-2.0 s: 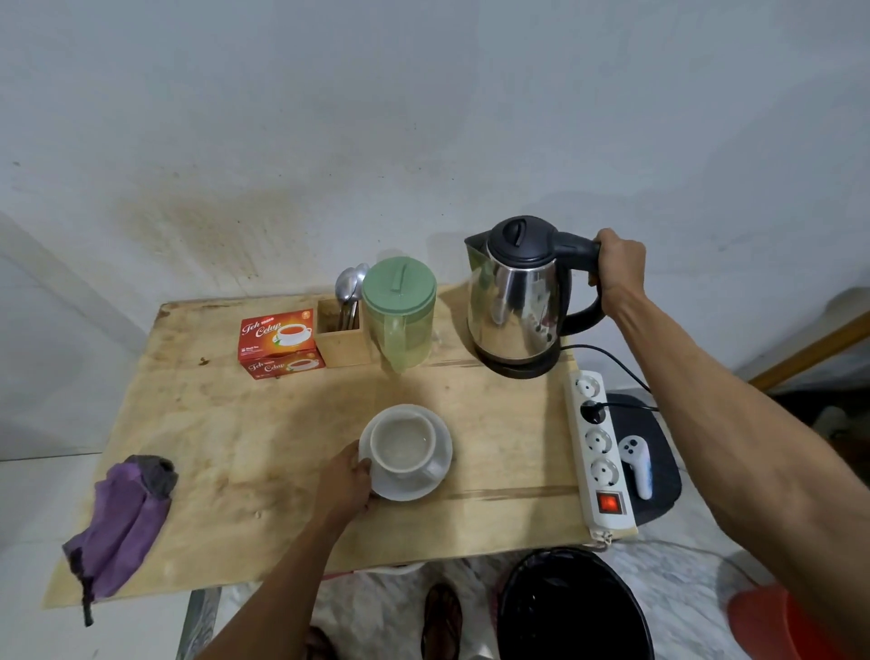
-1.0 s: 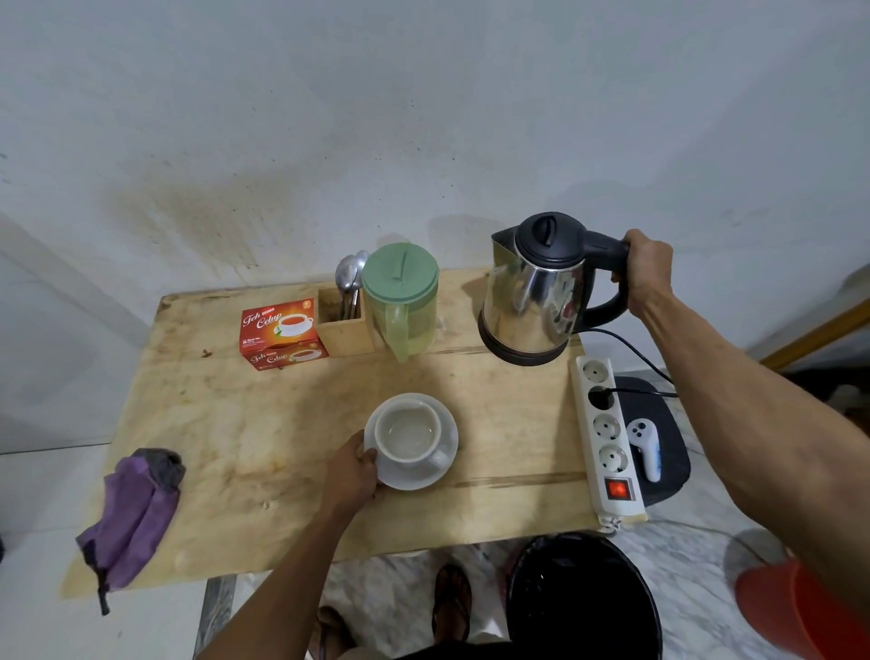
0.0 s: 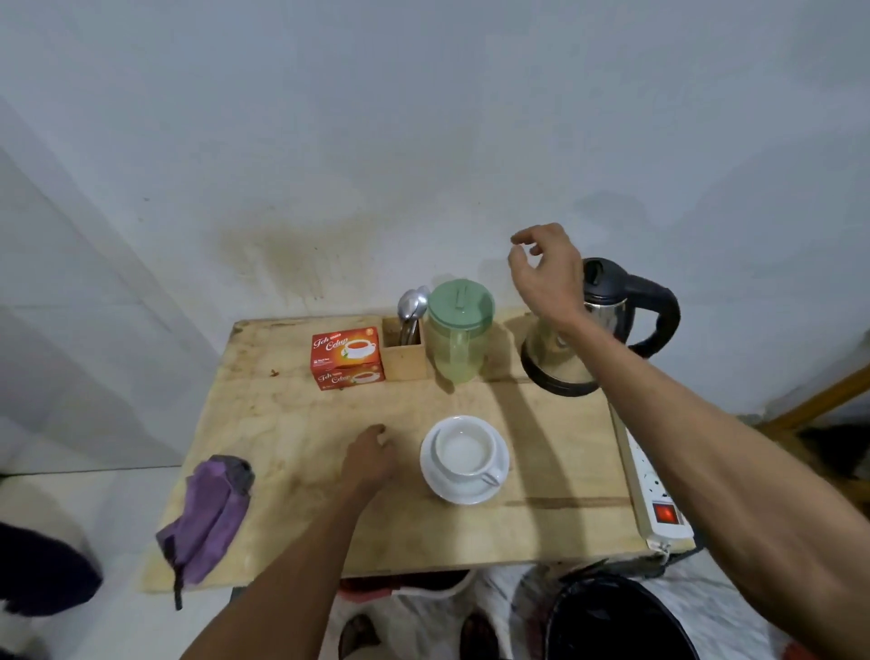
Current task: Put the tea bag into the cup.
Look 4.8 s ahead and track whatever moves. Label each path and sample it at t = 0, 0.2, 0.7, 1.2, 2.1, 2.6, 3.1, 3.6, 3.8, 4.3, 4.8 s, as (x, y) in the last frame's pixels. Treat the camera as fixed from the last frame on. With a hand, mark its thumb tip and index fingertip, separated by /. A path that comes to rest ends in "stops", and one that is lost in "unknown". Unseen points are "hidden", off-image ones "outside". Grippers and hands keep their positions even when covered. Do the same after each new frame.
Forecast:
left hand: (391, 444)/(382, 429) (339, 403)/(337, 391) (335, 388)/(308, 335) (340, 379)/(312, 325) (333, 389)/(322, 335) (337, 380)/(328, 326) (337, 379)/(327, 324) (340, 377)/(329, 325) (340, 376)/(329, 324) (340, 374)/(328, 325) (336, 362)/(308, 319)
right hand: (515, 248)/(512, 244) (405, 297)/(401, 299) (346, 361)/(344, 337) (345, 366)/(340, 333) (353, 296)/(361, 295) (335, 343)/(334, 344) (344, 337)/(337, 343) (336, 331)/(333, 331) (334, 328)/(331, 326) (334, 329)/(331, 322) (334, 313)/(326, 311)

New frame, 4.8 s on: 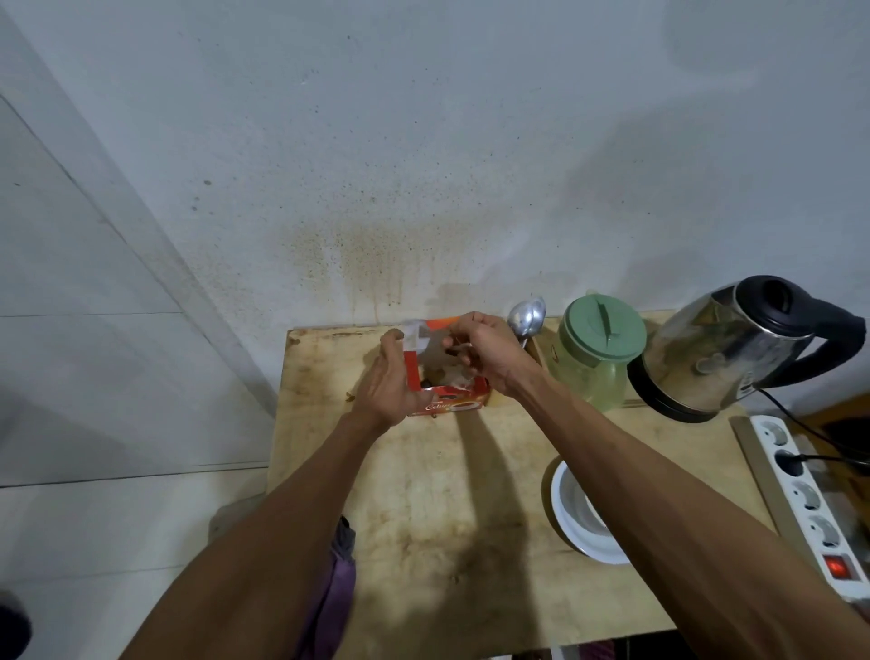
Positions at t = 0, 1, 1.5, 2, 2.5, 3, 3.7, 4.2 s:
red tea box: (446, 376) (447, 381) (452, 386) (464, 394) stops
tea bag: (455, 369) (517, 425) (580, 447) (660, 505) (632, 517) (645, 528) (648, 528) (641, 521)
left hand: (446, 394)/(402, 338) (429, 406)/(435, 387) (469, 430)/(460, 392) (571, 540)/(558, 528) (578, 544)/(567, 532) (567, 542)/(554, 527) (565, 541)/(559, 528) (566, 537)/(552, 521)
right hand: (453, 337)/(448, 336) (529, 406)/(525, 414) (605, 423)/(584, 416) (669, 472)/(651, 479) (685, 503)/(674, 490) (671, 516)/(660, 525) (656, 487)/(656, 499) (655, 487)/(653, 501)

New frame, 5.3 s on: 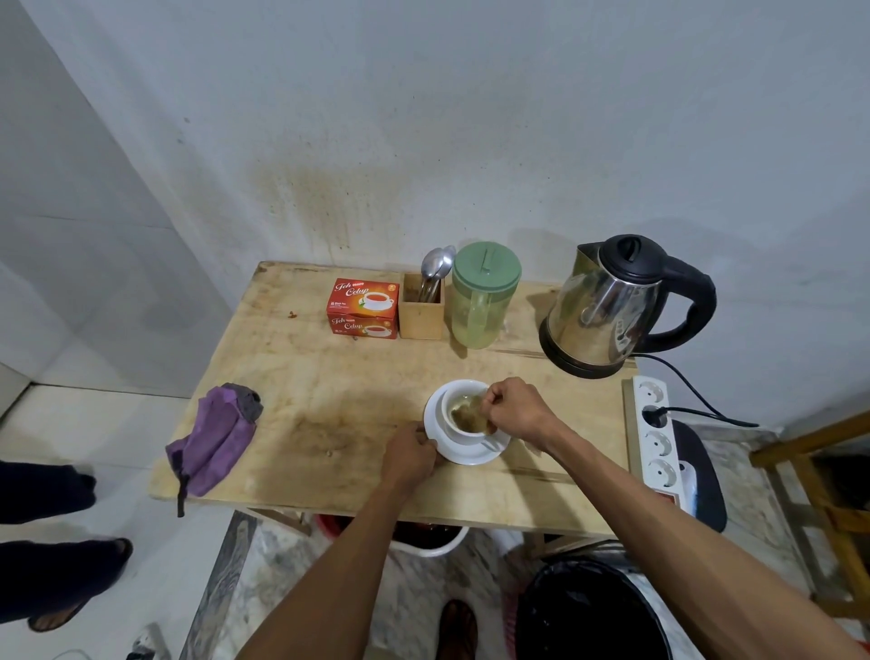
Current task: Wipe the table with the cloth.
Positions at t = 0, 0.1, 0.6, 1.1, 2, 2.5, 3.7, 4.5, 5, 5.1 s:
right hand: (495, 414)/(482, 423) (494, 415)/(480, 421) (488, 406)/(474, 413) (486, 407)/(471, 416) (488, 409)/(476, 416) (483, 403)/(474, 408) (480, 406)/(473, 416) (489, 406)/(481, 415) (508, 458)/(501, 461) (498, 466)/(491, 466)

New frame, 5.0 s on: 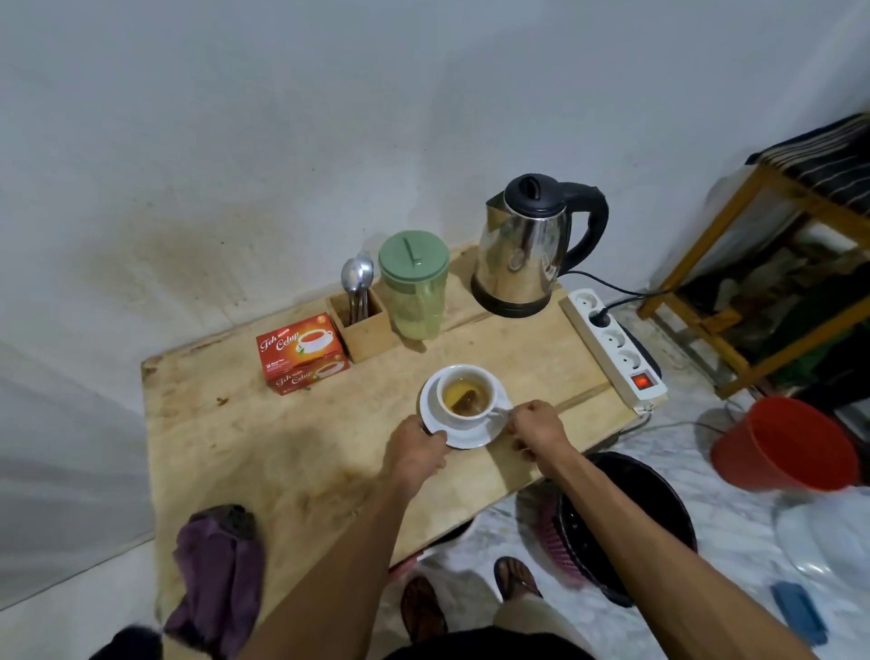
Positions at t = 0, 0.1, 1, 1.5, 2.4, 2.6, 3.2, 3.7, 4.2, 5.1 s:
tea bag: (466, 401) (466, 401) (558, 386) (574, 385) (595, 382) (597, 381) (616, 373) (685, 463) (648, 499) hidden
white cup: (465, 396) (465, 395) (553, 381) (571, 379) stops
white saucer: (464, 408) (464, 408) (548, 391) (567, 390) stops
left hand: (442, 432)/(436, 430) (439, 430)/(433, 425) (520, 411)/(521, 394) (538, 407)/(533, 394) (538, 404)/(523, 386) (537, 404)/(527, 389) (535, 402)/(521, 384) (535, 402)/(529, 390) (536, 405)/(532, 393) (369, 515)/(369, 500)
right hand: (520, 417)/(516, 424) (513, 429)/(509, 433) (587, 420)/(580, 423) (610, 421)/(603, 424) (615, 363)/(605, 366) (615, 359)/(602, 362) (654, 361)/(647, 360) (707, 458)/(701, 457) (651, 493)/(658, 508) (440, 481)/(439, 498)

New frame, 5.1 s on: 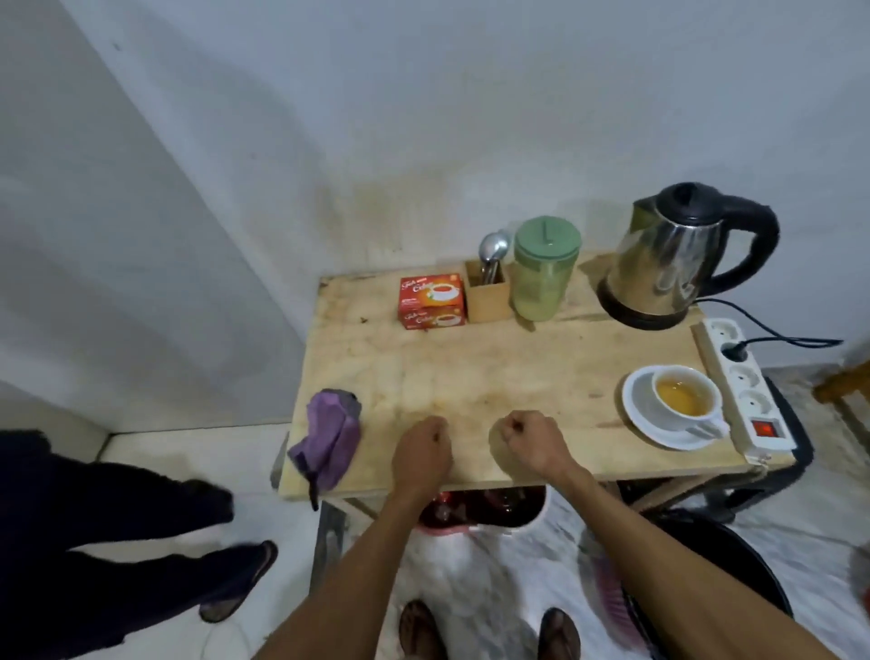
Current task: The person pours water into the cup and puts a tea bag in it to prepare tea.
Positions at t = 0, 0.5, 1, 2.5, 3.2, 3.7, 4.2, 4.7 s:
purple cloth: (328, 438) (325, 435) (395, 378) (473, 373) (501, 387) (534, 376) (522, 412) (558, 381)
left hand: (443, 432)/(446, 424) (371, 487)/(367, 455) (404, 478)/(408, 458) (458, 409)/(441, 398) (460, 412)/(446, 379) (447, 404)/(434, 371) (458, 412)/(446, 378) (456, 412)/(446, 378)
right hand: (509, 432)/(504, 444) (304, 433)/(339, 401) (380, 371)/(398, 346) (476, 404)/(463, 372) (501, 408)/(493, 378) (522, 399)/(525, 370) (496, 429)/(505, 407) (548, 380)/(560, 370)

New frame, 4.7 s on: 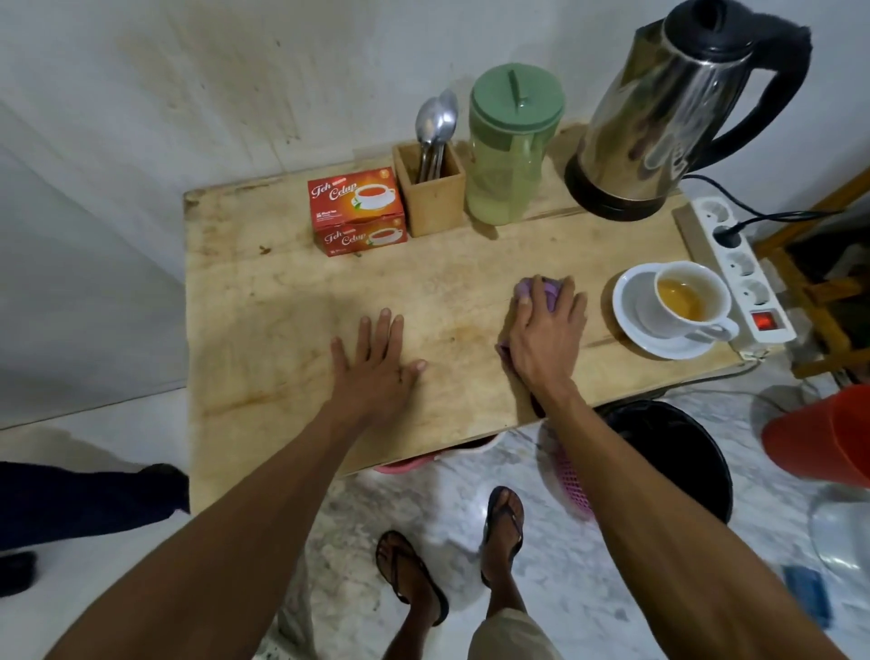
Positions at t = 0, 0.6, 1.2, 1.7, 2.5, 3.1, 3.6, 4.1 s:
purple cloth: (536, 299) (453, 264) (521, 306) (359, 357) (392, 333) (320, 384) (258, 404) (221, 420)
left hand: (420, 358)/(398, 316) (368, 377)/(344, 347) (367, 377)/(339, 337) (313, 412)/(290, 373) (296, 426)/(273, 380) (285, 438)/(267, 390) (236, 429)/(243, 405) (197, 399)/(201, 402)
right hand: (529, 301)/(538, 285) (448, 264)/(453, 259) (524, 306)/(530, 290) (378, 389)/(354, 348) (394, 344)/(393, 323) (350, 426)/(323, 375) (266, 431)/(253, 396) (220, 407)/(248, 356)

